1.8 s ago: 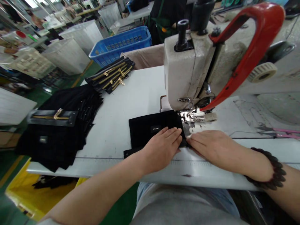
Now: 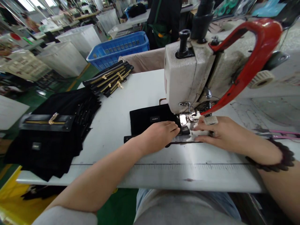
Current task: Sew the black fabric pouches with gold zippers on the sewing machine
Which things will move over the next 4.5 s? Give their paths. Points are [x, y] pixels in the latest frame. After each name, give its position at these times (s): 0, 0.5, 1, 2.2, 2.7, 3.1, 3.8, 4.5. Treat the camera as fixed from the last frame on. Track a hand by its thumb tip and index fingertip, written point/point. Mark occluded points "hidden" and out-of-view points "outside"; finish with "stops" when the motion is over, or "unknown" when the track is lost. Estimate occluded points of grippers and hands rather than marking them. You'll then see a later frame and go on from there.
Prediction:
black fabric pouch with gold zipper: [153, 123] [153, 122] [152, 119] [153, 114] [152, 114] [152, 114] [131, 94] [47, 114]
left hand: [173, 135]/[178, 131] [175, 136]/[177, 133] [174, 131]/[177, 128] [174, 126]/[177, 123] [173, 125]/[176, 124] [172, 125]/[176, 123] [131, 103]/[138, 97] [42, 118]/[42, 106]
right hand: [196, 137]/[193, 133] [191, 133]/[187, 132] [189, 127]/[185, 128] [186, 125]/[180, 122] unknown

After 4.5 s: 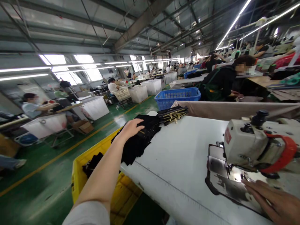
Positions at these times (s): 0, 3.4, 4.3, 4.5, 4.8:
left hand: [144, 127]/[144, 121] outside outside/[267, 216] outside/[249, 199] outside/[255, 217]

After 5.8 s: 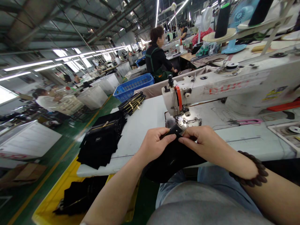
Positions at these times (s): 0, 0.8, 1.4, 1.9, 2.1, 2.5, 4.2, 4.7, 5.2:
black fabric pouch with gold zipper: [171, 157] [155, 152] [153, 151] [156, 146] [159, 143] [161, 141] [166, 133] stops
left hand: [176, 135]/[173, 142] [162, 127]/[159, 132] [158, 126]/[156, 131] [164, 125]/[163, 128] [169, 126]/[169, 127] [171, 126]/[172, 127] [174, 118]/[176, 119] stops
right hand: [180, 138]/[186, 145] [180, 143]/[186, 147] [181, 144]/[191, 146] [178, 144]/[181, 140] [179, 142]/[178, 143] [183, 139]/[178, 142] unknown

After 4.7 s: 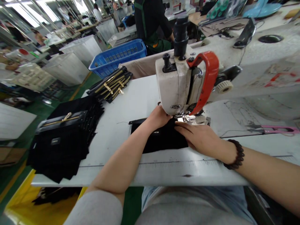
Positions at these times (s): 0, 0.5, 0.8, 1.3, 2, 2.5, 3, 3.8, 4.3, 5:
black fabric pouch with gold zipper: [158, 134] [158, 133] [159, 134] [157, 133] [156, 128] [155, 126] stops
left hand: [171, 114]/[174, 113] [171, 114]/[173, 112] [171, 115]/[173, 113] [172, 114]/[175, 111] [168, 109]/[172, 108] [170, 124]/[170, 116] [165, 123]/[169, 123] [175, 134]/[180, 132] [177, 140]/[181, 139] [177, 141]/[181, 139]
right hand: [184, 133]/[177, 131] [181, 136]/[176, 135] [182, 136]/[175, 135] [181, 136]/[175, 135] [180, 129]/[175, 128] [195, 136]/[186, 131] [186, 122]/[189, 119] [181, 140]/[181, 142] [185, 143]/[184, 144] [188, 139]/[189, 139]

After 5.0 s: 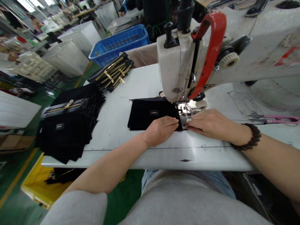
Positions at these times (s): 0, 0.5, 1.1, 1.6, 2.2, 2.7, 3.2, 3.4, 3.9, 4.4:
left hand: [176, 129]/[180, 127] [174, 123]/[178, 123] [174, 124]/[179, 125] [172, 121]/[176, 124] [176, 125]/[178, 125] [176, 124]/[179, 124] [176, 125]/[179, 126] [176, 126]/[179, 126] [176, 125]/[178, 126] [173, 128]/[178, 125]
right hand: [187, 127]/[188, 128] [184, 126]/[181, 122] [181, 131]/[184, 129] [179, 130]/[184, 127] [183, 135]/[179, 129] [183, 135]/[180, 129] [183, 135]/[179, 129] [185, 135]/[184, 132] [185, 127]/[179, 125] [185, 128]/[179, 126]

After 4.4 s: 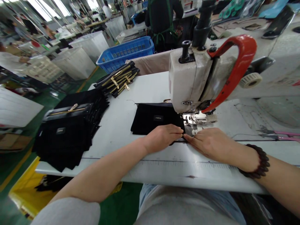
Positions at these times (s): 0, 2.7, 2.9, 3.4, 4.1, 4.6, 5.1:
black fabric pouch with gold zipper: [158, 119] hidden [166, 148] [171, 152] [169, 152] [168, 146] [170, 149]
left hand: [179, 139]/[183, 136] [125, 142]/[127, 133] [157, 152]/[159, 139] [173, 144]/[174, 132] [184, 143]/[186, 133] [180, 182]/[185, 159] [186, 185]/[194, 177]

